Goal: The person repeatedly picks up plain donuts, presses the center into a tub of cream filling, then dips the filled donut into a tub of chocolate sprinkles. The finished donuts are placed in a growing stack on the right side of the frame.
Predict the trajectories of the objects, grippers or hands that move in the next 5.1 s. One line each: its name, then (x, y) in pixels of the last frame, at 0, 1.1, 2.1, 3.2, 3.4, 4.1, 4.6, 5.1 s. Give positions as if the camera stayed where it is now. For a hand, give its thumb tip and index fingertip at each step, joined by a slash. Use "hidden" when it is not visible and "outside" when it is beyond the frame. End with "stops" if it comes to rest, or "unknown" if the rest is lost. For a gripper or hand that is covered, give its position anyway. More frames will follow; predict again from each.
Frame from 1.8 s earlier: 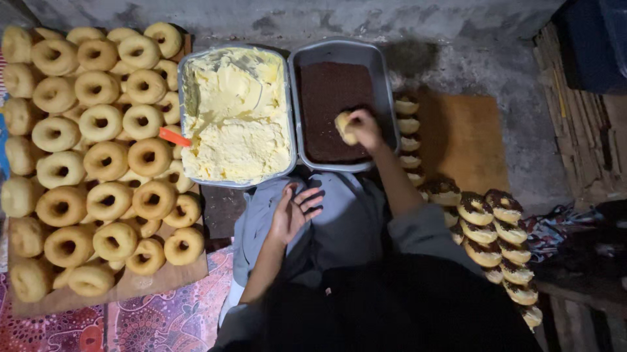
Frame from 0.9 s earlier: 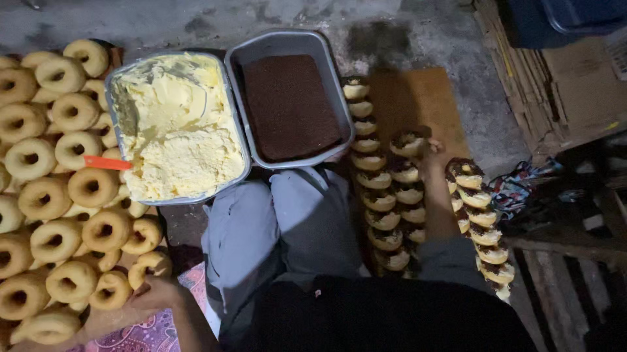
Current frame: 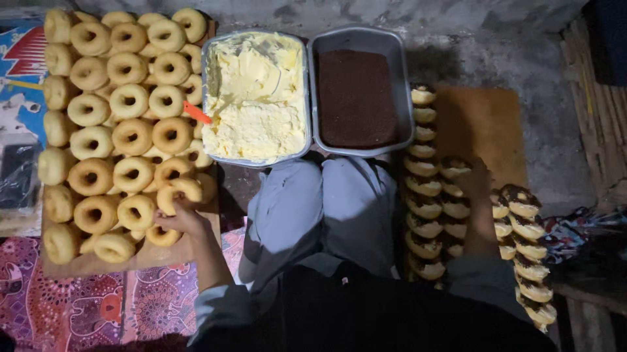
ring donut: (179, 195) (288, 206) (228, 190) (250, 185) (262, 184) (287, 167) (296, 180) (299, 181)
ring donut: (174, 173) (300, 188) (229, 157) (257, 177) (298, 159) (299, 162) (348, 122) (465, 135)
left hand: (171, 196)/(158, 206) (284, 207)/(279, 196) (211, 186)/(225, 174) (237, 178)/(254, 163) (240, 178)/(260, 165) (271, 164)/(289, 154) (275, 184)/(296, 174) (272, 182)/(290, 174)
right hand: (450, 170)/(463, 158) (379, 177)/(380, 154) (249, 178)/(232, 165) (275, 193)/(261, 178) (300, 185)/(291, 162) (311, 186)/(303, 163) (344, 131)/(343, 118) (481, 139)/(472, 133)

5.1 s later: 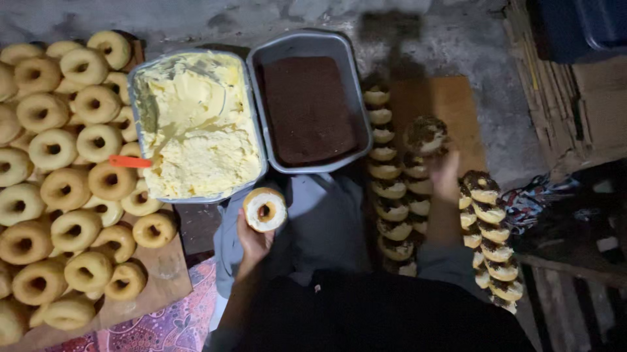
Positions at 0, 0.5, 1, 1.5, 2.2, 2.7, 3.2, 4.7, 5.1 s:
ring donut: (265, 210) (267, 211) (265, 209) (264, 209) (266, 209) (298, 216) (311, 143) (410, 129) (410, 129)
ring donut: (426, 137) (421, 142) (336, 127) (362, 141) (411, 139) (413, 148) stops
left hand: (238, 210)/(256, 198) (240, 211)/(260, 198) (238, 209)/(257, 197) (239, 209)/(258, 196) (240, 210)/(258, 197) (281, 193)/(299, 194) (263, 186)/(289, 189) (277, 204)/(277, 209) (276, 213)/(277, 215)
right hand: (442, 137)/(433, 131) (435, 134)/(436, 127) (335, 130)/(334, 118) (381, 127)/(371, 123) (431, 129)/(430, 124) (320, 214)/(303, 190) (307, 144)/(305, 134) (401, 152)/(430, 123) (402, 141)/(425, 117)

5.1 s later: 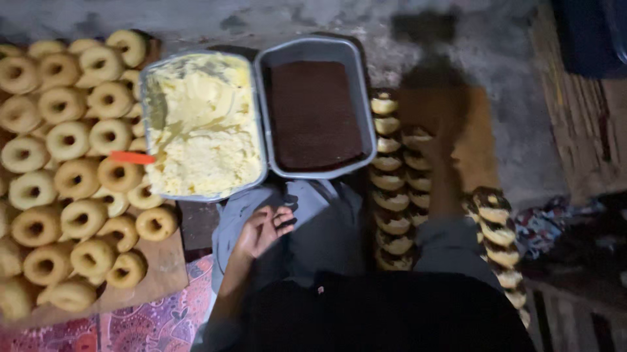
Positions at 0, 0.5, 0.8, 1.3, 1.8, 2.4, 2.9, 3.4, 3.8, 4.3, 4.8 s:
ring donut: (155, 223) (155, 223) (153, 215) (101, 241) (198, 219) (179, 215) (188, 212) (200, 217) (218, 211) (244, 204) (254, 208)
ring donut: (92, 257) (92, 257) (92, 257) (80, 247) (246, 188) (182, 207) (192, 172) (211, 203) (236, 212) (317, 129) (347, 148)
left hand: (268, 214)/(269, 216) (129, 248)/(142, 247) (150, 212)/(152, 219) (106, 236)/(78, 264) (200, 216)/(192, 212) (154, 216)/(182, 196) (159, 216)/(184, 197) (176, 213)/(201, 195) (195, 211)/(221, 194) (217, 199)/(239, 188) (229, 205)/(250, 194)
right hand: (406, 143)/(433, 119) (399, 134)/(433, 116) (365, 159)/(389, 142) (337, 172)/(342, 160) (244, 199)/(246, 174) (199, 220)/(178, 214) (197, 197)/(184, 189) (226, 219)/(208, 208) (243, 231)/(228, 222) (311, 134)/(315, 119) (363, 141)/(353, 133)

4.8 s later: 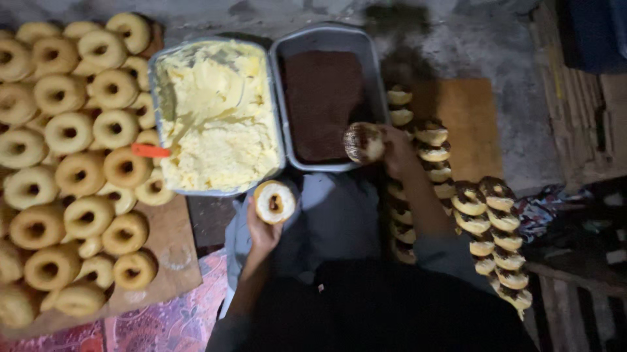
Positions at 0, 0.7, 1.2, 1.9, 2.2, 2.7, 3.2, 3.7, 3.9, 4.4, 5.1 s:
ring donut: (273, 202) (275, 202) (317, 198) (359, 140) (427, 139) (431, 91) (420, 95) stops
ring donut: (363, 143) (425, 113) stops
ring donut: (134, 270) (134, 270) (134, 270) (134, 270) (134, 270) (134, 270) (134, 270) (127, 273) (127, 269) (154, 231) (208, 218)
ring donut: (124, 234) (124, 234) (124, 234) (124, 234) (124, 234) (124, 234) (124, 234) (124, 234) (124, 234) (173, 219) (216, 152)
left hand: (248, 200)/(268, 189) (249, 197)/(271, 184) (293, 187)/(310, 187) (272, 195)/(286, 189) (271, 194)/(286, 188) (274, 190)/(291, 183) (268, 195)/(283, 188) (114, 269)/(127, 292) (114, 260)/(102, 277) (165, 222)/(151, 227) (180, 214)/(203, 201)
right hand: (383, 136)/(371, 128) (441, 102)/(447, 95) (330, 174)/(316, 173) (376, 132)/(370, 127) (447, 140)/(444, 139) (445, 89)/(451, 85) (432, 110)/(432, 106) (375, 191)/(372, 180) (362, 193)/(359, 183) (301, 210)/(295, 199) (219, 172)/(204, 160)

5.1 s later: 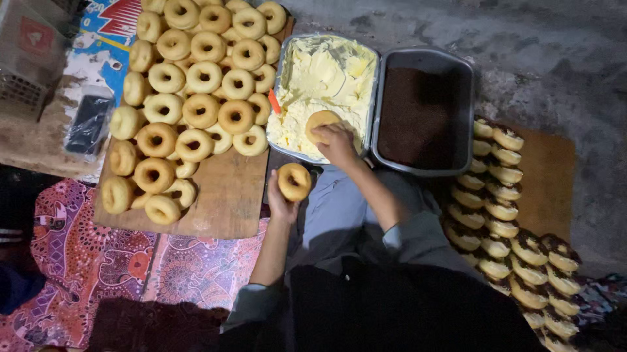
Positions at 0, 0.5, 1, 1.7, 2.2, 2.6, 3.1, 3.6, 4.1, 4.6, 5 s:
ring donut: (293, 182) (295, 173) (294, 178) (319, 171) (339, 175) (350, 187) (351, 182) (364, 186) (417, 146) (433, 146) (588, 213)
ring donut: (324, 127) (319, 139) (305, 164) (335, 178) (407, 133) (413, 145) (558, 226) (540, 231) stops
left hand: (272, 171)/(292, 168) (276, 174)/(291, 163) (276, 170)/(295, 162) (298, 167)/(319, 159) (314, 169)/(333, 163) (324, 180)/(344, 176) (323, 175)/(341, 169) (335, 181)/(351, 174) (348, 179)/(361, 182) (343, 181)/(356, 180) (282, 184)/(293, 186)
right hand: (316, 146)/(310, 132) (310, 158)/(306, 143) (312, 182)/(305, 167) (339, 195)/(334, 179) (406, 137)/(409, 123) (413, 150)/(412, 140) (578, 238)/(582, 232) (523, 227)/(531, 225) (422, 149)/(414, 148) (429, 148)/(428, 150) (589, 228)/(587, 223)

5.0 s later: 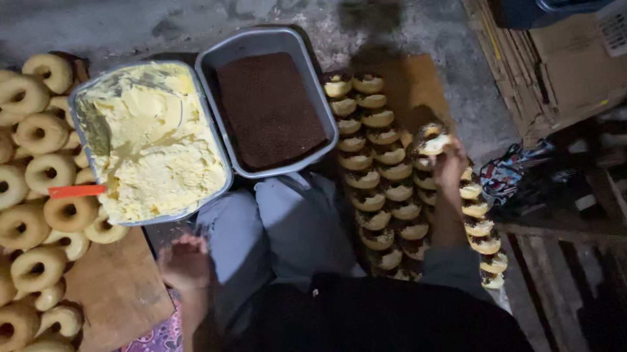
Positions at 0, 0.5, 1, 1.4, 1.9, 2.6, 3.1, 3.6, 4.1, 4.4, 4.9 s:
ring donut: (432, 141) (414, 140) (402, 147) stops
ring donut: (49, 348) (49, 348) outside outside (138, 245) (157, 232) (162, 240) (177, 230) (223, 217) (230, 220) (220, 221)
ring donut: (12, 328) (12, 328) (12, 328) outside (138, 215) (153, 200) (160, 226) (187, 195) (276, 132) (277, 140) (416, 121)
left hand: (160, 251)/(174, 246) (104, 343)/(116, 339) outside outside (128, 253)/(109, 248) (121, 247)/(141, 226) (132, 245)/(150, 225) (138, 240)/(160, 219) (188, 216)/(208, 205) (200, 222)/(218, 208) (191, 223)/(211, 205)
right hand: (451, 139)/(447, 136) (419, 135)/(428, 136) (393, 162)/(398, 162) (355, 169)/(359, 162) (209, 223)/(199, 196) (160, 229)/(138, 220) (174, 243)/(150, 240) (184, 229)/(171, 213) (264, 143)/(263, 129) (278, 148)/(271, 140) (424, 126)/(428, 118)

